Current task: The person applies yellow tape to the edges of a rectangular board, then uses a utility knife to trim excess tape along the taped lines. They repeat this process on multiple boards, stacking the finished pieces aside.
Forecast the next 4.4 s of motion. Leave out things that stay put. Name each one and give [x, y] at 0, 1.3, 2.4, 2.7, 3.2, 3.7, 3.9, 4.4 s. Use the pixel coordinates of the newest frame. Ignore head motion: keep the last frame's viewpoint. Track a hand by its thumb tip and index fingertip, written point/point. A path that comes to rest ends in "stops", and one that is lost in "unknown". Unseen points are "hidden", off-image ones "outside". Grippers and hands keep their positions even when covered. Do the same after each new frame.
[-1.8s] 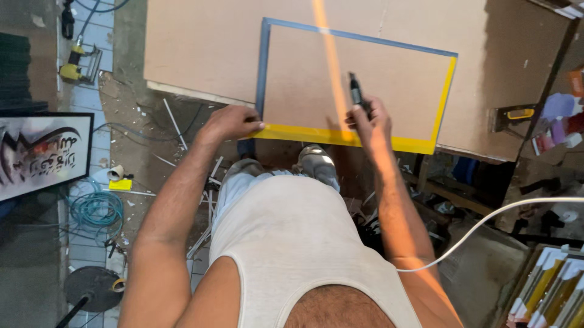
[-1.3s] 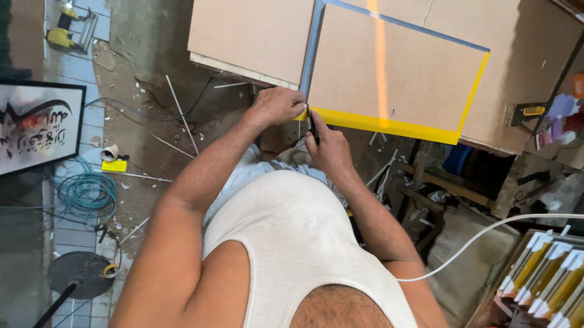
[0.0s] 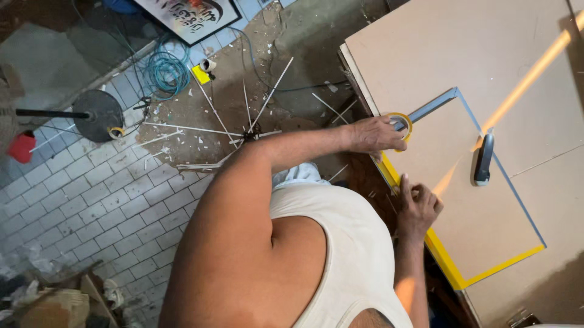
roll of yellow tape: [396, 127] [358, 129] [364, 137] stops
black and silver utility knife: [484, 158] [484, 158] [484, 158] [484, 158] [484, 158] [420, 146] [393, 149] [403, 159]
left hand: [378, 164]/[403, 150] [368, 138]/[371, 123] [378, 135]/[372, 137] [379, 133]/[374, 134] [384, 131]/[373, 131] [380, 134]/[373, 133] [380, 136]/[374, 134] [372, 137]/[369, 131]
right hand: [404, 191]/[405, 175] [384, 142]/[388, 126] [472, 86]/[477, 90] [471, 86]/[476, 91] [390, 133]/[429, 105] [416, 154]/[420, 141] [394, 160]/[395, 143] [404, 164]/[406, 149]

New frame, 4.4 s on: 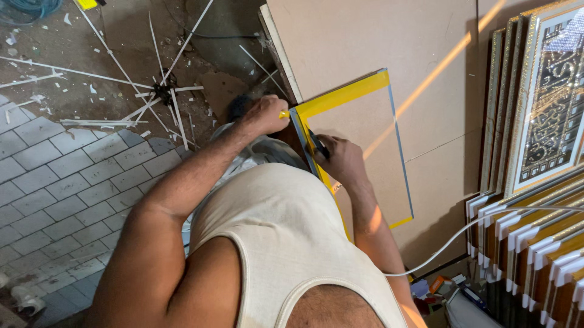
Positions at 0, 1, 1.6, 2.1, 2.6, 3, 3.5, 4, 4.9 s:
rectangular board with dark frame: [360, 159] [356, 161] [368, 178] stops
roll of yellow tape: [281, 115] [293, 104] [353, 135] [386, 133] [384, 118] [386, 119] [384, 105] [378, 80] [375, 78]
black and silver utility knife: [318, 144] [372, 162] stops
left hand: [290, 116]/[288, 110] [307, 113]/[297, 96] [352, 142]/[353, 128] [382, 144]/[385, 132] [379, 116]/[378, 112] [380, 117]/[379, 112] [381, 117]/[380, 112] [375, 89]/[372, 82] [369, 86]/[369, 80]
right hand: [318, 151]/[321, 135] [381, 79]/[384, 72] [364, 146]/[373, 139] [421, 220]/[419, 220] [428, 221]/[425, 224] [428, 221]/[425, 223] [413, 194]/[436, 215] [413, 189]/[434, 212] [355, 127]/[393, 122]

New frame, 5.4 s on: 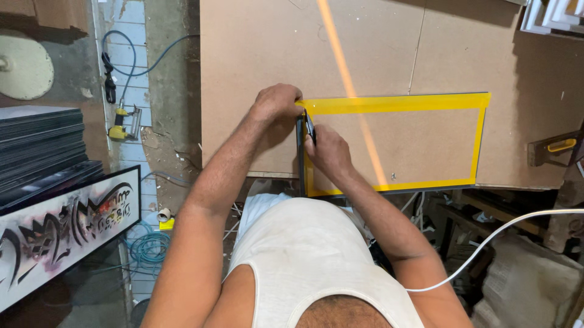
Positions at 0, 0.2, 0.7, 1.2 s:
roll of yellow tape: [296, 106] [296, 105] [262, 70] [275, 76]
black and silver utility knife: [310, 128] [307, 129] [339, 153] [339, 153]
left hand: [298, 111]/[298, 104] [300, 111]/[299, 103] [270, 84]/[283, 57] [337, 110]/[335, 105]
right hand: [308, 137]/[316, 134] [305, 138]/[314, 138] [335, 127]/[337, 108] [467, 108]/[471, 99]

